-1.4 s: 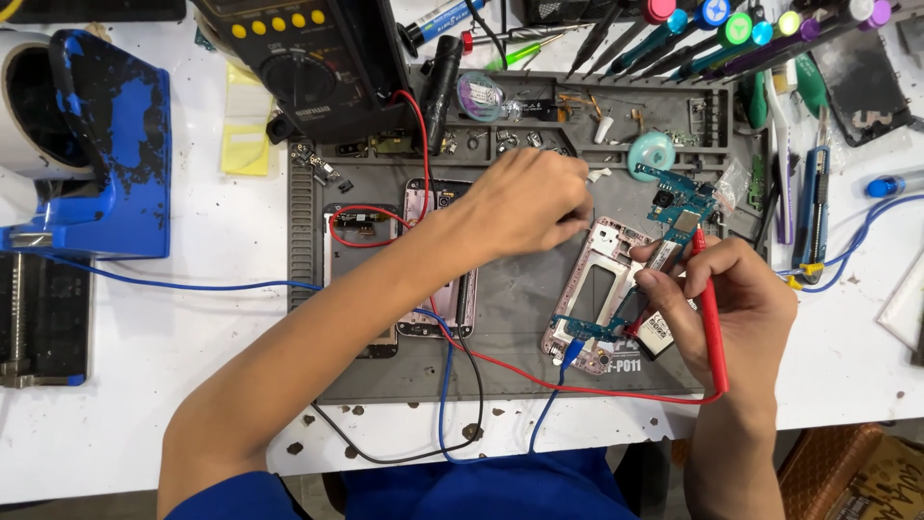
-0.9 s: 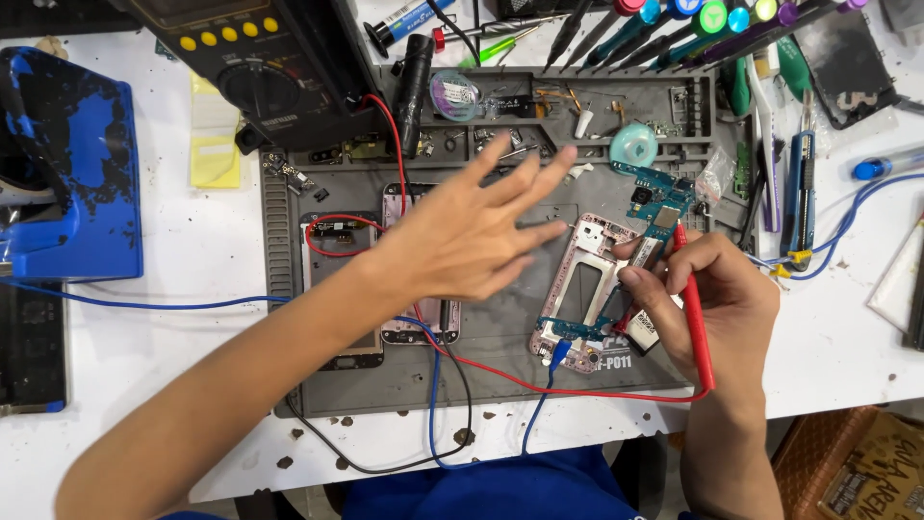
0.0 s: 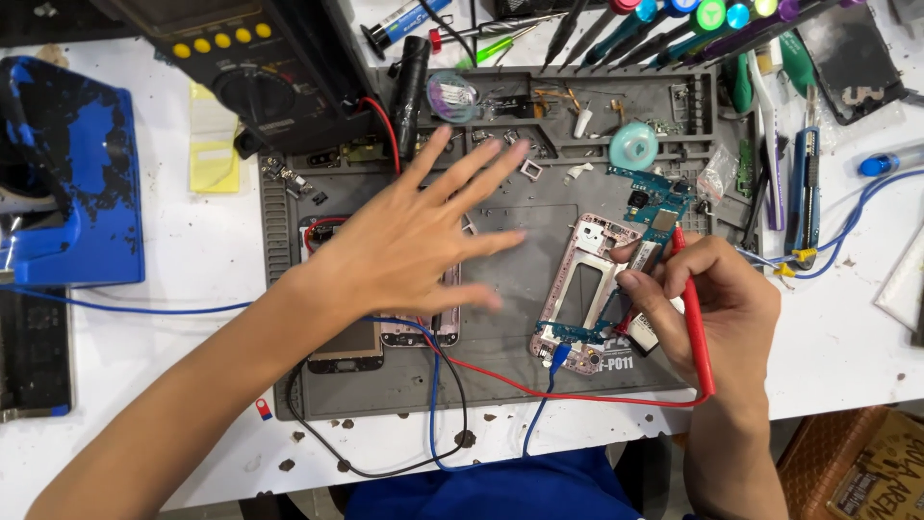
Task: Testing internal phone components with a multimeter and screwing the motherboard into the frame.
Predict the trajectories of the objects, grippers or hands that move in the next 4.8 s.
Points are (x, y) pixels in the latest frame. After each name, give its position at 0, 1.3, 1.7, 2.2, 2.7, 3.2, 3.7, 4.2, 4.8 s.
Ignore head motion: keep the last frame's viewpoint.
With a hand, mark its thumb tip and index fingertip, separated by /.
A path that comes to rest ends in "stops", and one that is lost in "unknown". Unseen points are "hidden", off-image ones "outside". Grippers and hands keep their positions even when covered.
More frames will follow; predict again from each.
teal phone motherboard: (647, 248) (619, 258) (622, 254) (624, 259) (622, 263) (703, 258) (698, 259) (670, 253) (561, 304)
red multimeter probe: (693, 313) (671, 309) (671, 306) (678, 313) (674, 311) (746, 331) (740, 327) (712, 319) (630, 346)
pink phone midframe: (582, 293) (582, 293) (582, 293) (582, 293) (582, 293) (592, 298) (545, 294) (531, 284) (523, 279)
blue USB cable: (557, 360) (557, 362) (555, 361) (559, 367) (561, 368) (581, 364) (583, 358) (561, 358) (531, 419)
left hand: (506, 313)/(531, 231) (495, 261)/(541, 185) (517, 265)/(547, 188) (528, 263)/(524, 197) (522, 242)/(524, 181) (597, 265)/(602, 223) (545, 274)/(527, 210) (519, 241)/(517, 223) (514, 319)/(512, 286)
right hand: (625, 277)/(669, 300) (606, 282)/(651, 302) (607, 279)/(652, 299) (611, 282)/(655, 305) (610, 276)/(654, 298) (687, 272)/(725, 311) (682, 270)/(716, 309) (659, 266)/(689, 298) (563, 325)/(598, 340)

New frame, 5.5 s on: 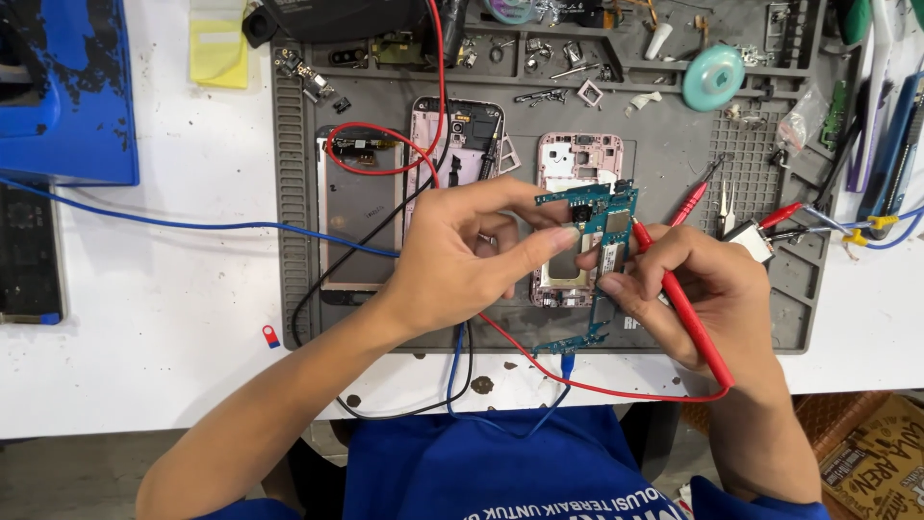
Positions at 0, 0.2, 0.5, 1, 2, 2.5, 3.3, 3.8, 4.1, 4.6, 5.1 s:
teal phone motherboard: (609, 256) (607, 255) (604, 252) (596, 251) (600, 253) (594, 258) (621, 272) (598, 267) (597, 268) (592, 270) (606, 265)
red multimeter probe: (683, 306) (679, 307) (672, 308) (661, 309) (662, 310) (657, 314) (678, 294) (663, 304) (661, 309) (659, 310) (670, 305)
blue USB cable: (566, 367) (562, 366) (556, 362) (546, 361) (545, 360) (543, 359) (576, 396) (558, 405) (554, 408) (553, 412) (555, 395)
left hand: (566, 241)/(564, 211) (562, 233)/(560, 226) (565, 229)/(562, 215) (559, 215)/(560, 212) (557, 231)/(562, 220) (554, 225)/(547, 218) (599, 296)/(622, 241) (584, 271)/(588, 243) (575, 258)/(582, 246) (568, 251)/(571, 241) (573, 258)/(571, 254)
right hand: (606, 284)/(650, 302) (605, 284)/(645, 303) (599, 279)/(641, 302) (588, 281)/(637, 305) (591, 281)/(637, 305) (586, 285)/(630, 312) (616, 303)/(612, 289) (596, 291)/(636, 279) (588, 294)/(629, 284) (587, 292)/(628, 284) (596, 289)/(645, 280)

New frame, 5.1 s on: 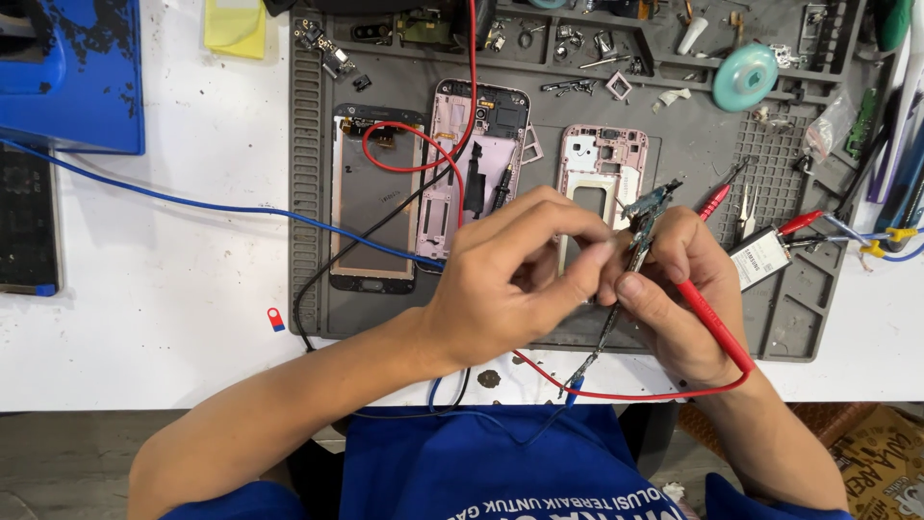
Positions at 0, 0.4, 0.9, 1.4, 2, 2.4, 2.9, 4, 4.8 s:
teal phone motherboard: (632, 260) (658, 240) (670, 236) (650, 239) (617, 222) (604, 226) (587, 243) (623, 217) (612, 241)
red multimeter probe: (697, 303) (735, 282) (762, 276) (704, 311) (684, 282) (716, 287) (705, 301) (751, 277) (688, 297)
blue USB cable: (573, 390) (590, 372) (616, 368) (571, 349) (568, 355) (584, 349) (587, 361) (584, 345) (589, 352)
left hand: (606, 250)/(605, 246) (567, 133)/(568, 141) (621, 136)/(651, 130) (641, 214)/(630, 206) (611, 197)/(615, 185) (607, 172)/(613, 133) (636, 154)/(605, 186) (628, 276)/(618, 274) (639, 353)/(630, 352)
right hand: (622, 284)/(671, 277) (659, 258)/(706, 251) (685, 255)/(724, 251) (633, 260)/(681, 285) (593, 251)/(646, 258) (637, 249)/(688, 268) (619, 270)/(673, 287) (681, 231)/(738, 255) (640, 255)/(682, 281)

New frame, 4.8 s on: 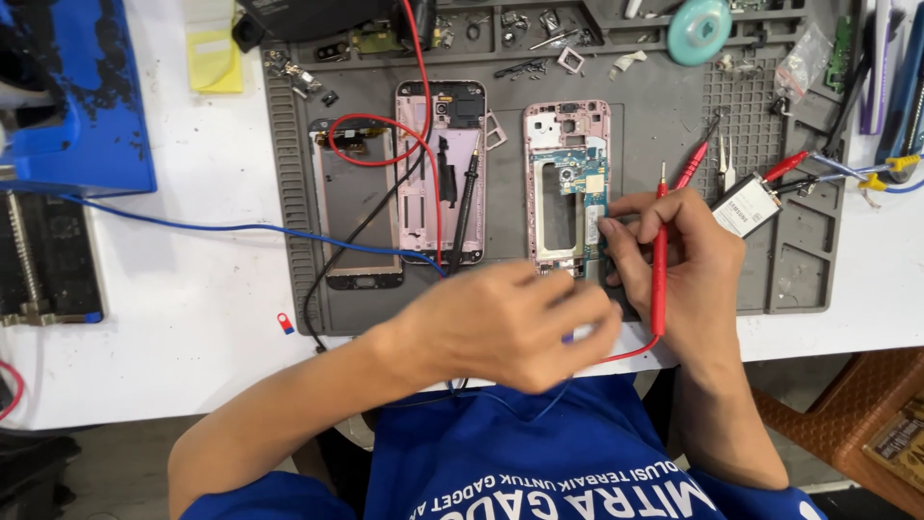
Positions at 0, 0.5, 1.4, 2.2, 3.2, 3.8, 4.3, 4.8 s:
red multimeter probe: (660, 260) (665, 262) (742, 321) (726, 248) (675, 210) (690, 221) (681, 209) (682, 207)
black multimeter probe: (465, 209) (465, 209) (441, 187) (470, 140) (541, 216) (539, 201) stops
left hand: (596, 316)/(593, 318) (323, 244)/(316, 230) (453, 219)/(449, 206) (542, 137)/(552, 123) (583, 180)/(569, 176) (588, 155)/(573, 153) stops
right hand: (610, 225)/(651, 245) (618, 222)/(651, 245) (760, 300)/(775, 252) (661, 192)/(650, 184) (618, 184)/(631, 184) (633, 185)/(643, 185) (623, 179)/(630, 179) (619, 178)/(627, 175)

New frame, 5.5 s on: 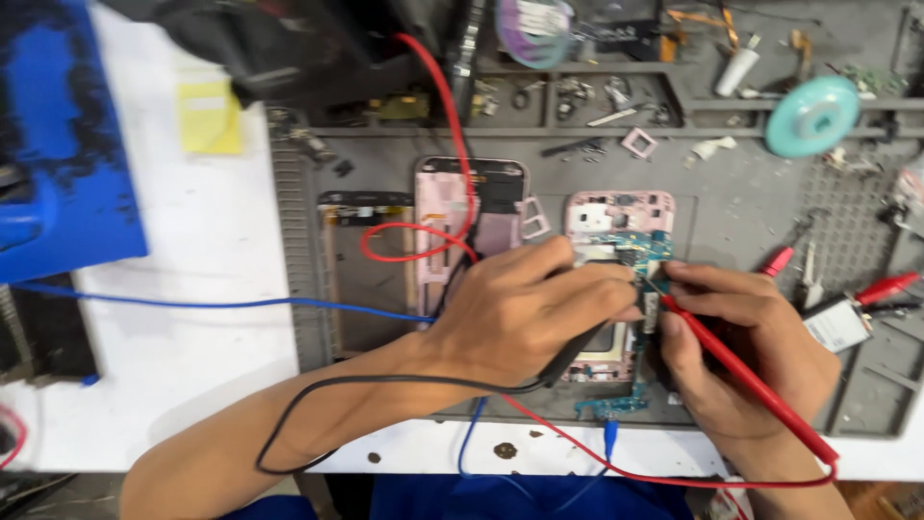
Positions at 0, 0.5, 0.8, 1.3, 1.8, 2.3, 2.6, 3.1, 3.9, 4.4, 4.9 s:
red multimeter probe: (748, 378) (754, 368) (753, 368) (756, 370) (758, 371) (764, 376) (774, 368) (773, 362) stops
black multimeter probe: (580, 339) (582, 336) (581, 337) (583, 338) (583, 341) (578, 325) (577, 332) (579, 340) (584, 338) (587, 363) (589, 371)
left hand: (624, 292)/(616, 304) (628, 303)/(599, 309) (632, 304)/(600, 307) (631, 302)/(603, 310) (639, 309)/(608, 306) (640, 309)/(633, 299) (638, 308)/(629, 301) (641, 313)/(639, 300) (628, 298)/(623, 308) (611, 298)/(628, 318) (622, 303)/(615, 326)
right hand: (672, 310)/(683, 305) (673, 304)/(690, 307) (672, 305)/(687, 310) (673, 309)/(687, 312) (676, 308)/(685, 310) (685, 316)/(689, 312) (690, 317)/(691, 303) (689, 307)/(689, 303) (686, 304)/(690, 304) stops

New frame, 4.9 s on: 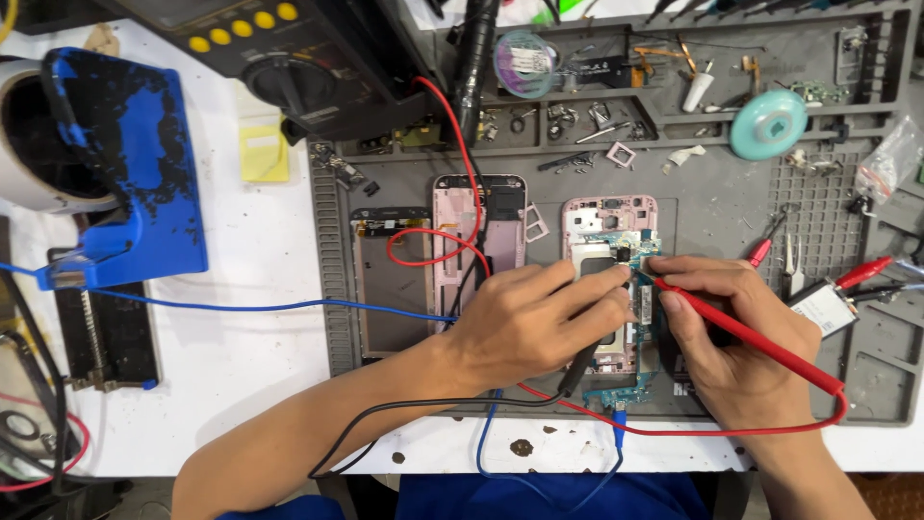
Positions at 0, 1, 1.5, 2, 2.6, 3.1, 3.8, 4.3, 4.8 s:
black multimeter probe: (586, 351) (585, 356) (591, 354) (588, 355) (587, 362) stops
left hand: (611, 289)/(608, 310) (631, 303)/(602, 310) (615, 287)/(609, 308) (616, 289)/(609, 307) (624, 293)/(608, 310) (620, 299)/(623, 315) (626, 303)/(618, 314) (629, 310)/(617, 315) (611, 295)/(608, 320)

